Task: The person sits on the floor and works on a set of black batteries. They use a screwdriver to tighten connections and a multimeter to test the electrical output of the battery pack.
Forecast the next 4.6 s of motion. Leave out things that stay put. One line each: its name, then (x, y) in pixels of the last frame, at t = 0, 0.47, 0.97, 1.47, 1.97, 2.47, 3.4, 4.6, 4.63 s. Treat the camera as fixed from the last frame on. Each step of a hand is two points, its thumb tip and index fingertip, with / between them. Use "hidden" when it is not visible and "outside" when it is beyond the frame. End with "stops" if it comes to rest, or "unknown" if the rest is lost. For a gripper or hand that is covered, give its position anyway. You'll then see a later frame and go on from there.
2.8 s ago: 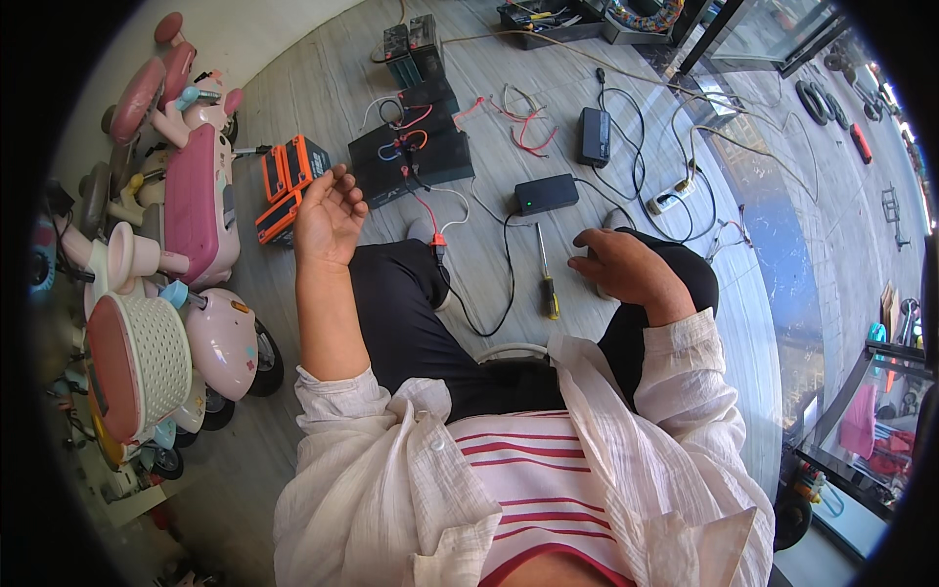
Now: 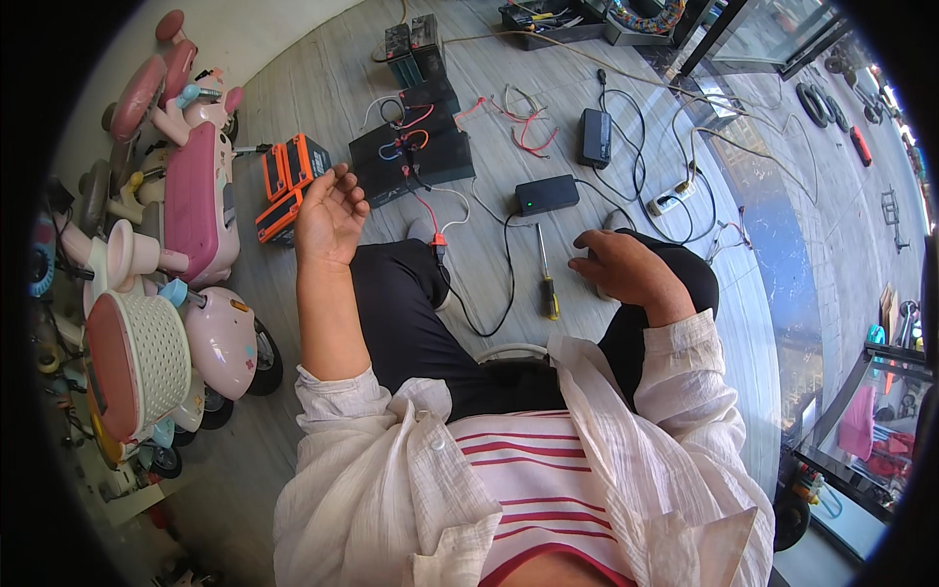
right hand: (576, 262)/(582, 246) (575, 262)/(583, 247) (576, 263)/(583, 247) (577, 261)/(583, 246) (574, 262)/(583, 248) (587, 219)/(619, 142) (632, 195)/(650, 154) (507, 245)/(509, 234) (494, 251)/(496, 241)

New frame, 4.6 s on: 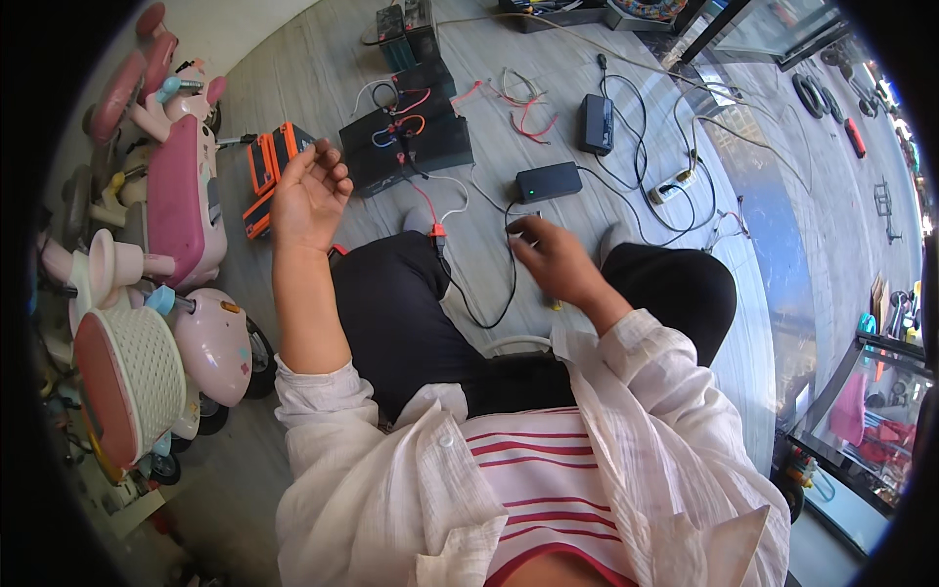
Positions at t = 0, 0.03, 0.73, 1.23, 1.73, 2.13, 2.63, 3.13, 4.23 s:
yellow and black screwdriver: (550, 264) (550, 264) (550, 264) (548, 275) (493, 70) (404, 59) (397, 64) hidden hidden
left hand: (314, 154)/(331, 149) (309, 151)/(326, 146) (399, 203)/(407, 207) (385, 211)/(391, 211) (392, 169)/(368, 147) (394, 165)/(370, 143) (391, 158)/(370, 135) stops
right hand: (521, 242)/(521, 230) (505, 248)/(506, 236) (483, 263)/(493, 255) (553, 300)/(563, 296) (517, 70)/(510, 59) (413, 51)/(417, 47) (409, 57)/(413, 55) (391, 67)/(398, 63) (385, 70)/(387, 65)

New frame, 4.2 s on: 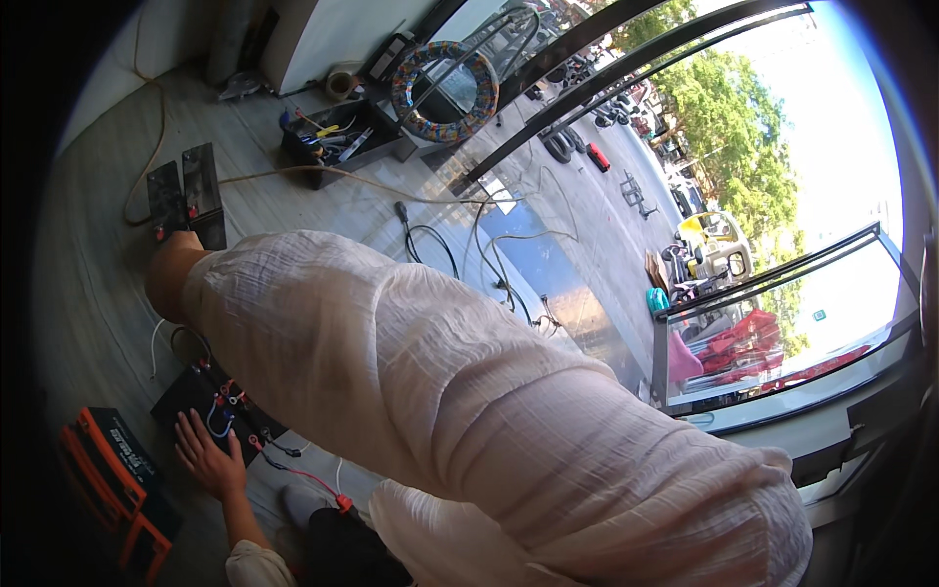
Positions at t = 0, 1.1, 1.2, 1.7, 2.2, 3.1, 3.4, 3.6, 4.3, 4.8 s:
right hand: (184, 304)/(181, 291) (174, 299)/(185, 284) (175, 312)/(178, 291) (172, 309)/(173, 282) (167, 307)/(178, 294) (176, 294)/(176, 267) (167, 304)/(162, 274) (171, 295)/(177, 265) (185, 297)/(185, 261) (179, 300)/(169, 270)

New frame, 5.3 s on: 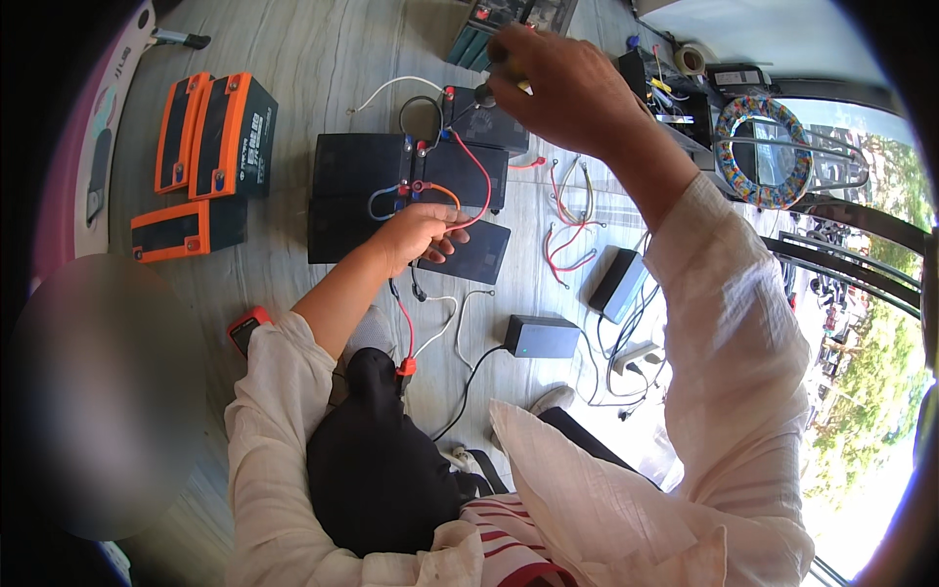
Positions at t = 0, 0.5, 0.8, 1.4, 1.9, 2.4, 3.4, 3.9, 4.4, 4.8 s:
yellow and black screwdriver: (484, 92) (481, 95) (495, 93) (552, 81) (429, 102) (415, 110) (425, 101) (423, 101) (528, 74) (591, 79)
red jumper wire: (489, 181) (487, 180) (490, 180) (471, 188) (456, 193) (457, 189) (459, 192) (461, 191) (514, 228) (567, 240)
left hand: (447, 227)/(465, 222) (467, 223)/(476, 219) (466, 221)/(475, 216) (435, 233)/(442, 228) (403, 220)/(408, 222) (400, 216)/(406, 219) (402, 218)/(408, 220) (405, 219)/(411, 221) (442, 239)/(452, 242) (524, 290)/(519, 242)
right hand: (493, 81)/(503, 50) (492, 79)/(510, 59) (509, 86)/(510, 61) (534, 125)/(517, 118) (446, 131)/(458, 124) (442, 133)/(451, 123) (445, 131)/(454, 122) (445, 133)/(452, 120) (524, 105)/(534, 93) (567, 113)/(572, 116)

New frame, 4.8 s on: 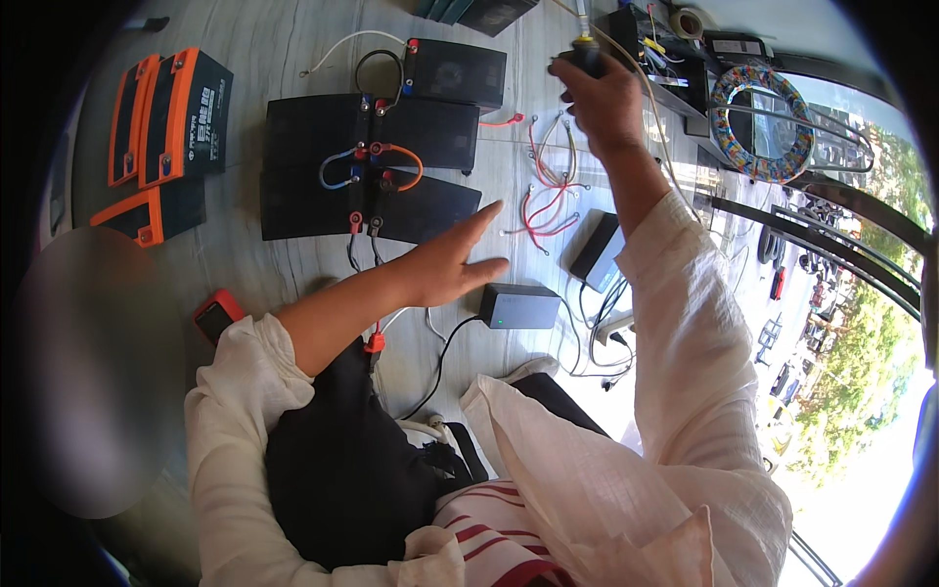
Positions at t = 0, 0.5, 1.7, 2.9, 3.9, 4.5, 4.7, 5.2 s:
yellow and black screwdriver: (584, 29) (424, 47) (420, 62) (496, 341) (506, 341) (502, 339) stops
small terminal screw: hidden hidden hidden (96, 254) (103, 245) (104, 244) stops
left hand: (500, 261)/(497, 206) (314, 254)/(320, 241) (319, 239)/(324, 228) (97, 250)/(98, 244) (105, 238)/(106, 237) stops
right hand: (554, 65)/(561, 68) (431, 83)/(444, 68) (402, 111)/(412, 113) (490, 377)/(487, 368) (503, 377)/(500, 369) (498, 375)/(494, 364) stops

